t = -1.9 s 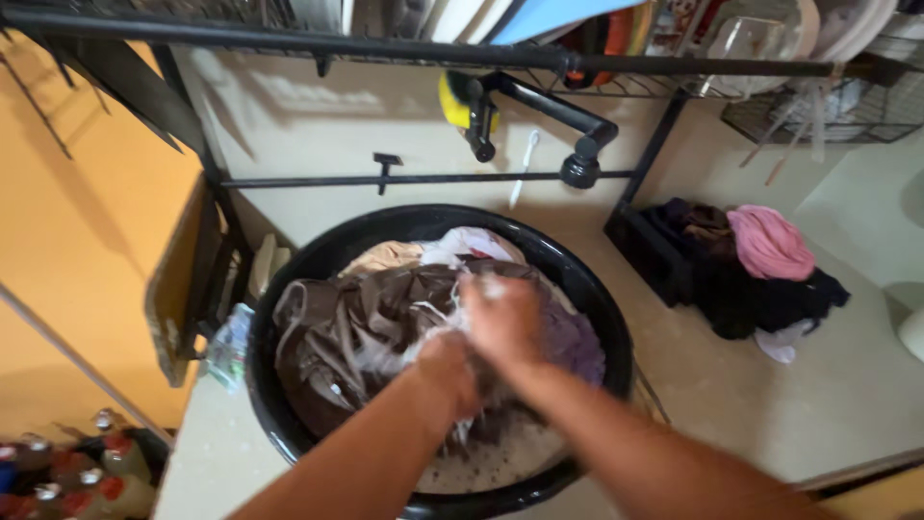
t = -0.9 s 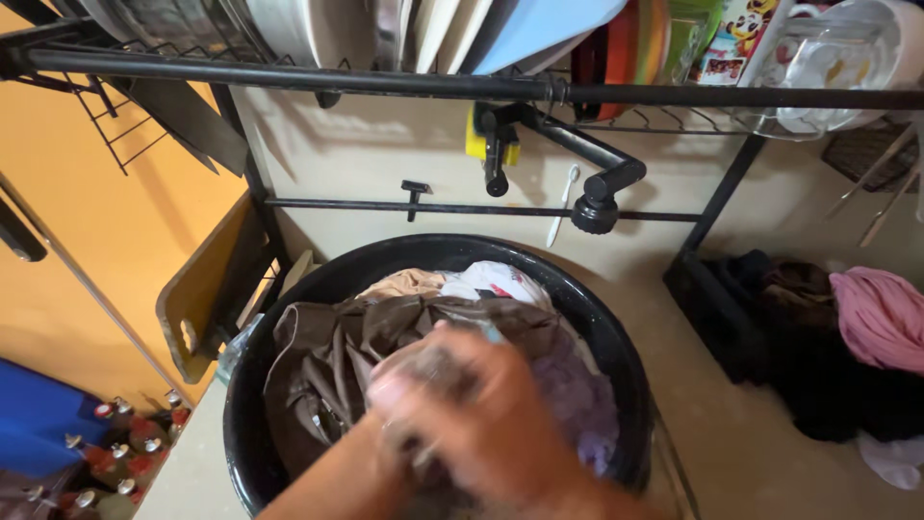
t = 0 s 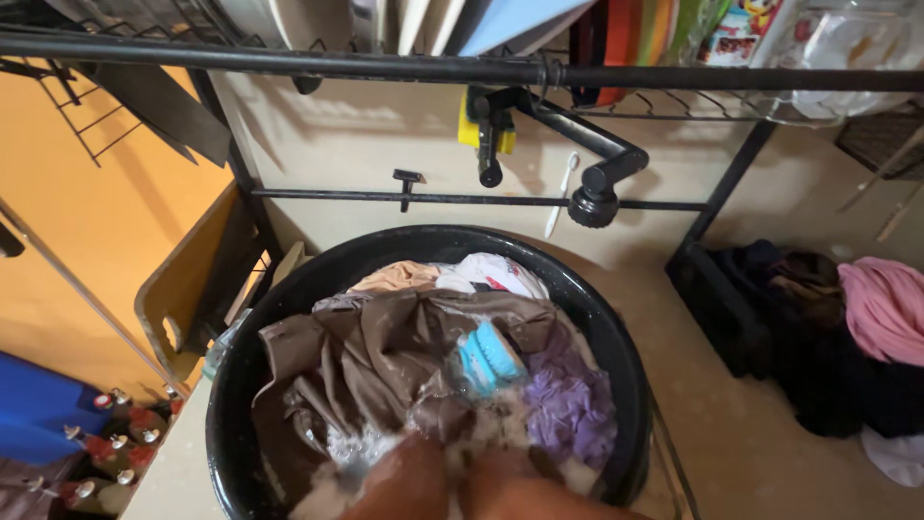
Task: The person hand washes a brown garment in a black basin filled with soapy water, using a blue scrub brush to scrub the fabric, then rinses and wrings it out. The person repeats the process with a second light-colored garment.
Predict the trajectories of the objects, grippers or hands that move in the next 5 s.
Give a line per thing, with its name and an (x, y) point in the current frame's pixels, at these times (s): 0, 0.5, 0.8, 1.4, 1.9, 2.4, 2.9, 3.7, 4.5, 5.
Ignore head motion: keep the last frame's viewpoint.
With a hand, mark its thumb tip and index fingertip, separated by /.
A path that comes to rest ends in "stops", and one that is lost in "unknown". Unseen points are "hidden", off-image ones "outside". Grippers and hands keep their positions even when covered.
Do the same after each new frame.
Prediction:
brown garment: (383, 368) (425, 352) (385, 348) (406, 329) (460, 350) (396, 354) (418, 343) (431, 314) (413, 323) (412, 343)
left hand: (425, 434)/(396, 425) (378, 302)/(429, 315) (461, 314)/(438, 270) (445, 290)/(450, 299) (386, 305)/(425, 307) (442, 320)/(464, 331) (425, 276)/(423, 271) (350, 285)/(427, 296) (381, 258)/(401, 259) (358, 301)/(373, 298)
right hand: (474, 478)/(466, 463) (536, 309)/(500, 302) (418, 294)/(424, 309) (428, 342)/(436, 301) (592, 281)/(547, 264) (429, 314)/(436, 303) (450, 356)/(437, 262) (492, 280)/(455, 245) (536, 300)/(522, 289) (504, 271)/(498, 275)

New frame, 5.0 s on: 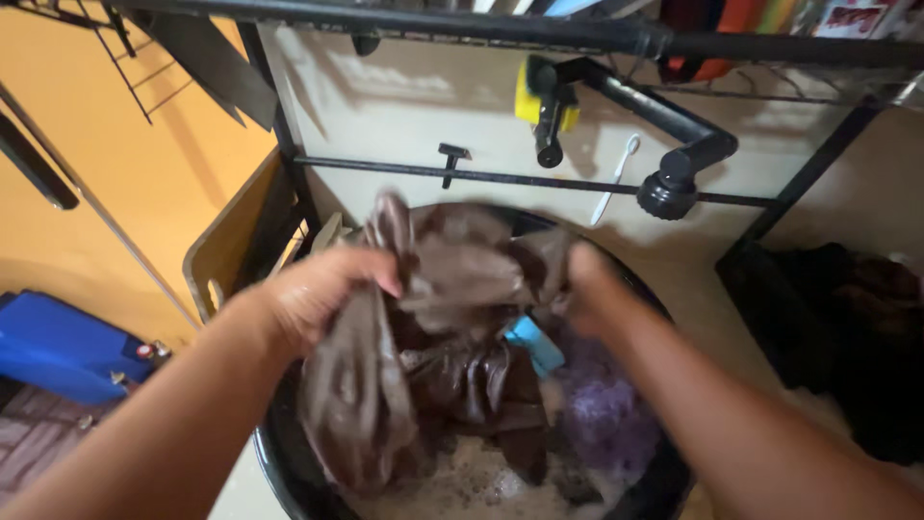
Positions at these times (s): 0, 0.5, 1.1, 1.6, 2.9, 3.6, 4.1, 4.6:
brown garment: (433, 325) (412, 358) (479, 325) (480, 302) (417, 392) (456, 417) (481, 397) (464, 402)
blue scrub brush: (534, 344) (553, 332) (576, 317) hidden (580, 324) stops
left hand: (381, 281)/(395, 278) (377, 283)/(415, 285) (442, 184)/(475, 179) (407, 186)/(430, 186) (344, 369)/(287, 371) (442, 366)/(415, 355) (389, 287)/(424, 293) (412, 278)/(460, 300)
right hand: (529, 252)/(521, 256) (447, 335)/(410, 305) (529, 285)/(529, 277) (550, 263)/(514, 255) (461, 371)/(453, 344) (464, 336)/(460, 324) (379, 293)/(398, 306) (441, 280)/(457, 274)

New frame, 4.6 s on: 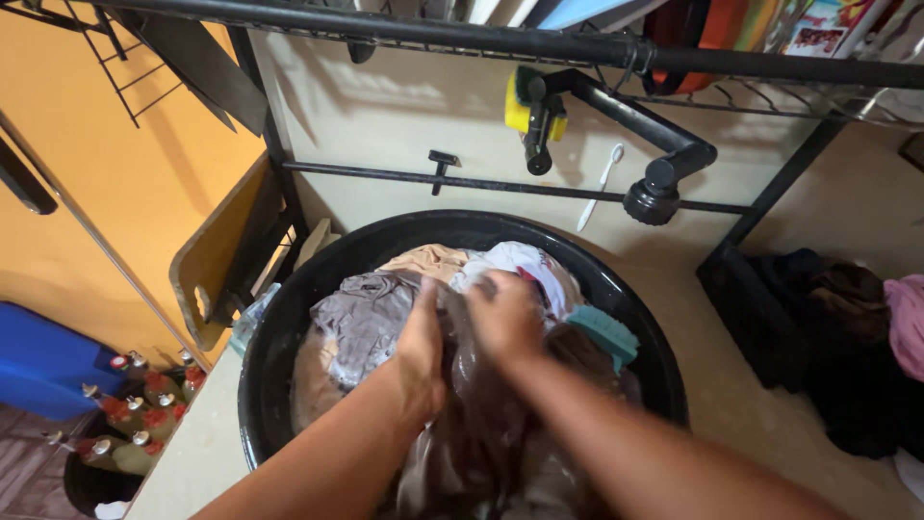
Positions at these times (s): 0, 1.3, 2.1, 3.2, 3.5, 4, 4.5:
brown garment: (484, 412) (460, 298) (524, 276) (531, 218) (480, 299) (500, 273) (505, 268)
left hand: (437, 288)/(482, 312) (511, 385)/(521, 353) (495, 151)/(520, 163) (435, 287)/(419, 271) (386, 250)/(421, 243) (431, 227)/(473, 223) (439, 237)/(520, 242)
right hand: (464, 291)/(479, 286) (494, 207)/(465, 209) (524, 371)/(542, 279) (644, 201)/(536, 114) (628, 311)/(598, 298) (653, 315)/(552, 302) (606, 312)/(521, 291)

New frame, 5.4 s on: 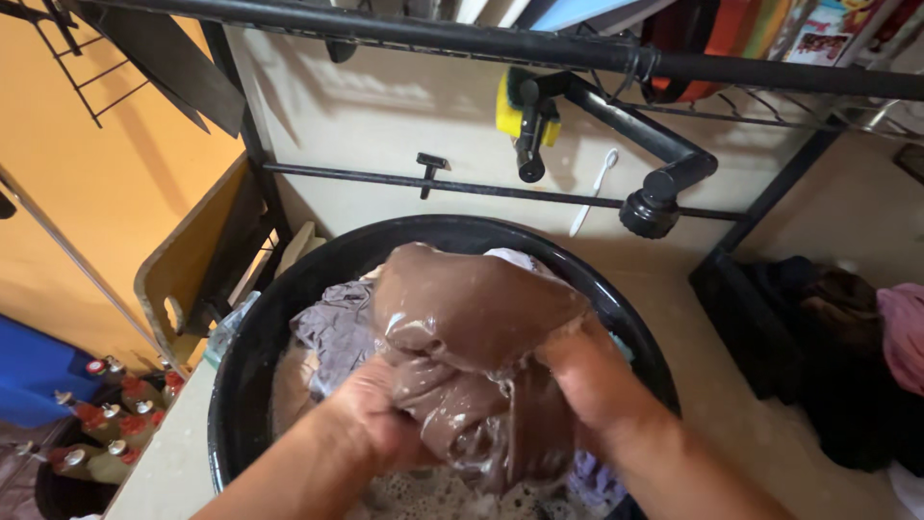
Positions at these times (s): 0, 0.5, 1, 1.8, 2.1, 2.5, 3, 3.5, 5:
brown garment: (476, 354) (513, 342) (499, 342) (534, 342) (515, 352) (517, 355) (526, 396) (519, 420) (519, 446)
left hand: (440, 318)/(480, 342) (494, 343)/(480, 292) (442, 296)/(413, 274) (558, 383)/(549, 281) (518, 395)/(563, 258) (491, 427)/(572, 337) (481, 441)/(581, 429) (490, 460)/(546, 484) (485, 490)/(541, 507)
right hand: (524, 313)/(492, 292) (527, 295)/(466, 302) (568, 363)/(502, 337) (503, 301)/(567, 300) (522, 321)/(561, 291) (535, 296)/(579, 280) (446, 283)/(448, 272) (469, 314)/(451, 328) (475, 324)/(477, 300)

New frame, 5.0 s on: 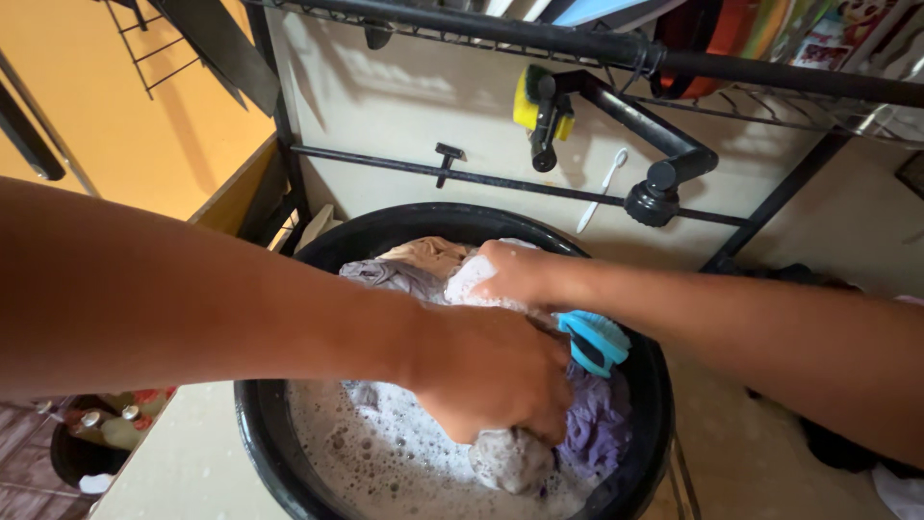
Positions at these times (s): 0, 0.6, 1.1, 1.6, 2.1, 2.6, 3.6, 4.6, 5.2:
brown garment: (513, 397) (500, 274) (476, 274) (492, 298) (523, 356) (551, 347) (483, 322) (459, 335) (424, 300)
left hand: (480, 421)/(529, 436) (486, 183)/(498, 159) (379, 187)/(394, 184) (503, 323)/(500, 284) (534, 405)/(552, 358) (550, 398)/(583, 343) (509, 286)/(525, 245) (447, 411)/(443, 324) (418, 319)/(393, 237)
right hand: (476, 293)/(479, 275) (505, 282)/(473, 270) (558, 278)/(462, 271) (584, 245)/(486, 253) (514, 247)/(464, 278) (488, 249)/(463, 272) (541, 255)/(478, 263) (445, 303)/(439, 262) (479, 269)/(476, 275)

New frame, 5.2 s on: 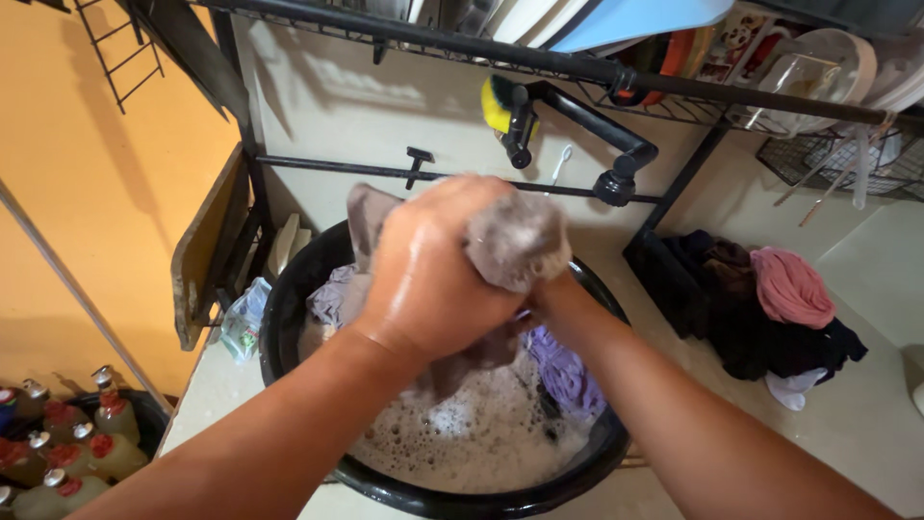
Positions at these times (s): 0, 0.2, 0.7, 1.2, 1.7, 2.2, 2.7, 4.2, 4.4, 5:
brown garment: (484, 274) (466, 255) (525, 296) (529, 302) (536, 303) (528, 315) (543, 291) (735, 180) (735, 180) hidden
light-colored garment: hidden hidden hidden hidden hidden hidden hidden (310, 304) (356, 301) (409, 318)
left hand: (531, 274)/(521, 215) (525, 255)/(509, 198) (562, 344)/(540, 277) (575, 372)/(575, 309) (571, 381)/(598, 333) (550, 377)/(568, 330) (481, 289)/(488, 284) (354, 355)/(314, 323) (388, 347)/(371, 339) (396, 335)/(381, 330)
right hand: (503, 250)/(492, 258) (533, 286)/(502, 329) (489, 278)/(478, 251) (543, 269)/(517, 239) (515, 248)/(497, 253) (481, 257)/(464, 279) (605, 240)/(556, 239) (505, 289)/(497, 285) (418, 322)/(406, 305) (432, 326)/(421, 306)

